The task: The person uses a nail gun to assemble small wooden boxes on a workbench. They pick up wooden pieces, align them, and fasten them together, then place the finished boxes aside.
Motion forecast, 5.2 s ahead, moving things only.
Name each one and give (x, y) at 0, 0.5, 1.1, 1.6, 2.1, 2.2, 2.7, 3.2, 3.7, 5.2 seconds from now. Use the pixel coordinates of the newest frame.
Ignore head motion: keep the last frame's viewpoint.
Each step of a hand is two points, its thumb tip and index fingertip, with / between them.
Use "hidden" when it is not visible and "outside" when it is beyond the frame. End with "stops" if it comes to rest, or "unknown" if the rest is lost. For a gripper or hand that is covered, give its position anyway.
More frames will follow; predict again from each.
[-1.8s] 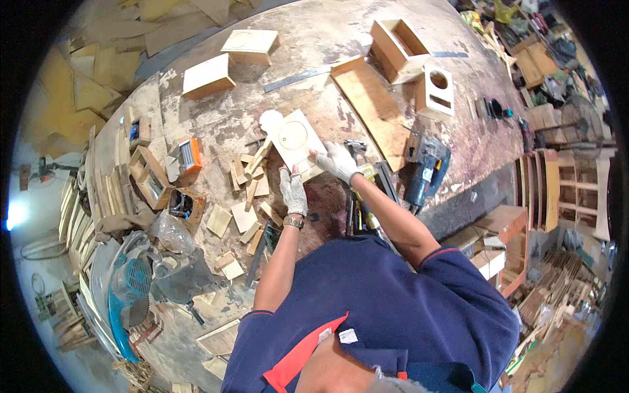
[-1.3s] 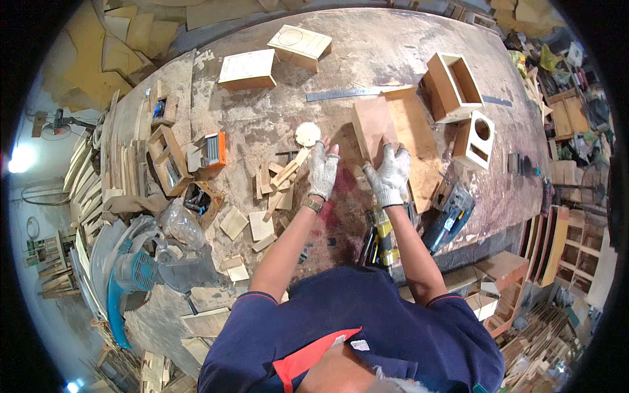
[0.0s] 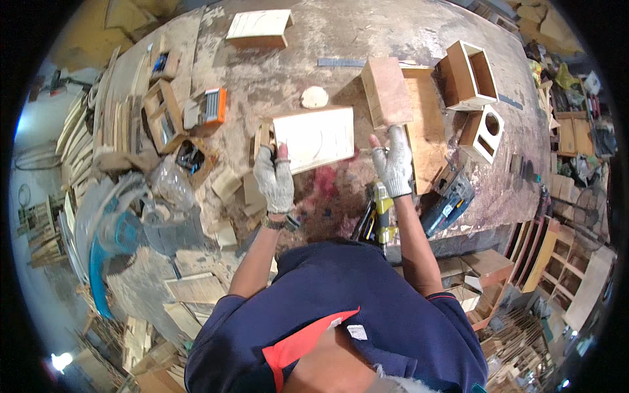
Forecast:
plywood box with brown side and drawn circle: (313, 139) (336, 162) stops
small pale wooden panel: (253, 190) (253, 190) (252, 175) (323, 228) (337, 222) (335, 222) (333, 209) (335, 197) (336, 193) (339, 190)
left hand: (283, 143)/(278, 158) (342, 218)/(341, 201) (266, 175)/(244, 169) (325, 221)/(322, 215) (331, 213)/(329, 213) (330, 214)/(328, 214) (333, 205)/(329, 197) (340, 195)/(334, 185) (339, 187)/(334, 175) (343, 182)/(336, 170)
right hand: (369, 140)/(387, 121) (331, 199)/(359, 167) (352, 183)/(356, 145) (332, 216)/(332, 216) (351, 209)/(341, 208) (349, 211)/(340, 209) (347, 203)/(347, 196) (349, 194)/(349, 191) (352, 189)/(355, 192) (357, 175)/(358, 182)

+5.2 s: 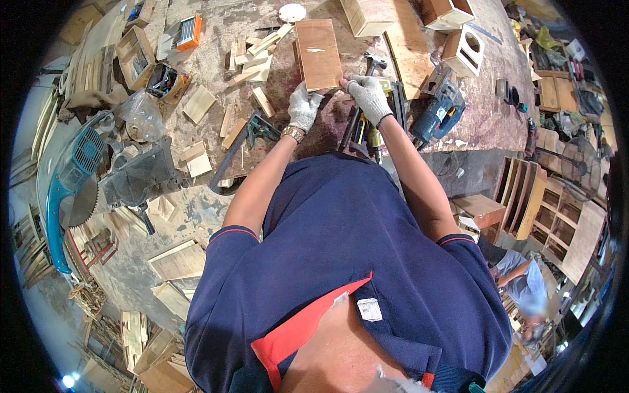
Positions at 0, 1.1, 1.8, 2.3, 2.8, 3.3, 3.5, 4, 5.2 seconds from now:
yellow-green nail gun: (383, 106) (383, 106) (378, 103) (370, 91) (363, 92) (357, 91) (348, 92) (346, 92) (373, 98)
left hand: (326, 89)/(317, 80) (323, 90)/(315, 82) (326, 91)/(316, 82) (326, 92)/(322, 80) (326, 93)/(324, 82) (329, 94)/(325, 85) (319, 90)/(318, 77) (307, 87)/(314, 62) (305, 92)/(319, 71)
right hand: (341, 81)/(342, 89) (340, 81)/(344, 93) (365, 114)/(395, 94) (373, 102)/(380, 87) (363, 101)/(373, 86) (356, 101)/(365, 79) (346, 102)/(355, 82) (343, 104)/(354, 89) (371, 107)/(381, 87)

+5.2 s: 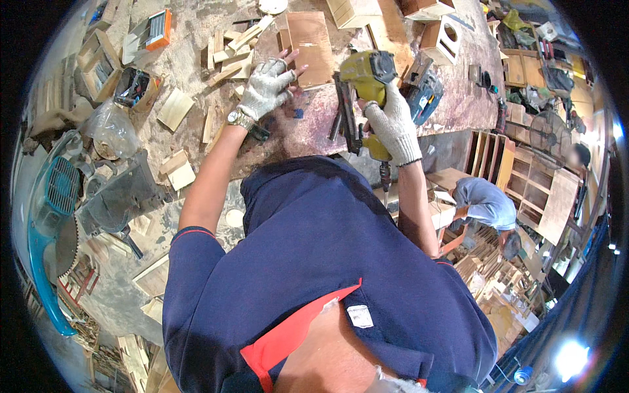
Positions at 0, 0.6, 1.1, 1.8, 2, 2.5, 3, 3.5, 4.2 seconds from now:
plywood box with brown side and drawn circle: (309, 49) (309, 47) (283, 48) (319, 59) (321, 59) (327, 59) (324, 58) (323, 61) (326, 63)
left hand: (289, 88)/(306, 66) (276, 57)/(284, 54) (260, 86)/(244, 71) (320, 103)/(283, 58) (335, 105)/(278, 73) (334, 98)/(296, 68) (333, 96)/(300, 71) stops
right hand: (366, 104)/(373, 83) (349, 91)/(372, 75) (312, 55)/(309, 37) (318, 78)/(314, 81) (324, 70)/(316, 74) (329, 70)/(325, 78) (327, 74)/(321, 77) (326, 73)/(320, 77) (350, 108)/(366, 100)

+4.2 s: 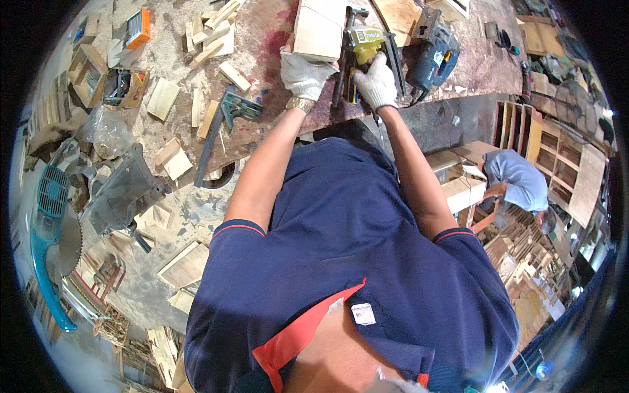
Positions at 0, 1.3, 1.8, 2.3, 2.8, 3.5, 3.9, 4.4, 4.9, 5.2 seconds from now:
plywood box with brown side and drawn circle: (319, 27) (329, 33) (324, 28) (308, 19) (292, 66) (287, 37) (274, 26) (286, 27) (294, 12) (294, 14)
yellow-green nail gun: (369, 54) (366, 77) (346, 71) (387, 60) (366, 61) (375, 71) (361, 59) (360, 62) (373, 39) (363, 39)
left hand: (336, 60)/(294, 40) (339, 55)/(302, 36) (334, 50)/(303, 37) (321, 64)/(277, 43) (251, 108)/(247, 83) (222, 57)/(254, 46) (223, 56)/(244, 43) (289, 73)/(270, 76) (310, 53)/(296, 43) (309, 54)/(297, 43)
right hand: (354, 71)/(373, 62) (364, 81)/(371, 70) (345, 76)/(353, 65) (381, 68)/(390, 53) (355, 52)/(366, 35) (337, 48)/(314, 23) (354, 43)/(357, 17) (352, 82)/(377, 46) (375, 46)/(374, 30) (364, 46)/(364, 26)

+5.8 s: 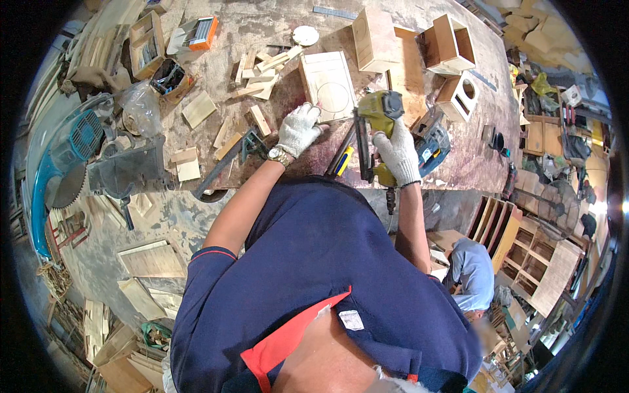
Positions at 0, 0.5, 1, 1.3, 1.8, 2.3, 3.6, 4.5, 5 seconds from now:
plywood box with brown side and drawn circle: (327, 86) (319, 94) (319, 93) (331, 72) (317, 84) (318, 84) (318, 84) (317, 83) (318, 78)
yellow-green nail gun: (379, 128) (372, 140) stops
small square wooden panel: (199, 110) (199, 110) (199, 110) (199, 110) (205, 94) (310, 146) (321, 122) stops
left hand: (322, 127)/(317, 112) (288, 121)/(284, 110) (264, 140)/(258, 142) (214, 136)/(200, 139) (217, 102)/(201, 98) (292, 136)/(302, 140) (296, 127)/(294, 95) (293, 118)/(305, 97) (304, 119)/(332, 97)
right hand: (374, 134)/(384, 119) (359, 127)/(379, 111) (337, 62)/(348, 71) (319, 111)/(330, 108) (306, 145)/(309, 131) (326, 138)/(317, 139) (329, 130)/(333, 123) (326, 124)/(327, 116) (324, 125)/(330, 122)

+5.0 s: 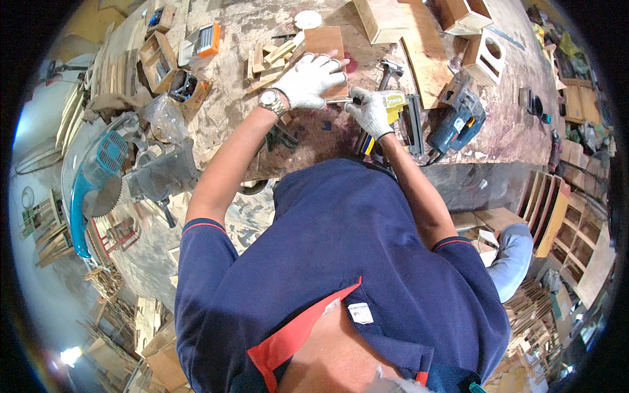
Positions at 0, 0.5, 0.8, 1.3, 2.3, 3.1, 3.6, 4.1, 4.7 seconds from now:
left hand: (322, 102)/(346, 75) (322, 99)/(346, 79) (320, 98)/(348, 77) (307, 101)/(326, 68) (304, 99)/(324, 67) (341, 99)/(317, 95) (344, 98)/(315, 91) (354, 100)/(313, 92) (353, 95)/(312, 81)
right hand: (345, 105)/(351, 101) (339, 103)/(340, 97) (339, 103)/(340, 97) (338, 102)/(333, 93) (330, 104)/(328, 99) (326, 89)/(326, 85) (329, 85)/(330, 85) (339, 80)/(338, 88) (338, 82)/(336, 86)

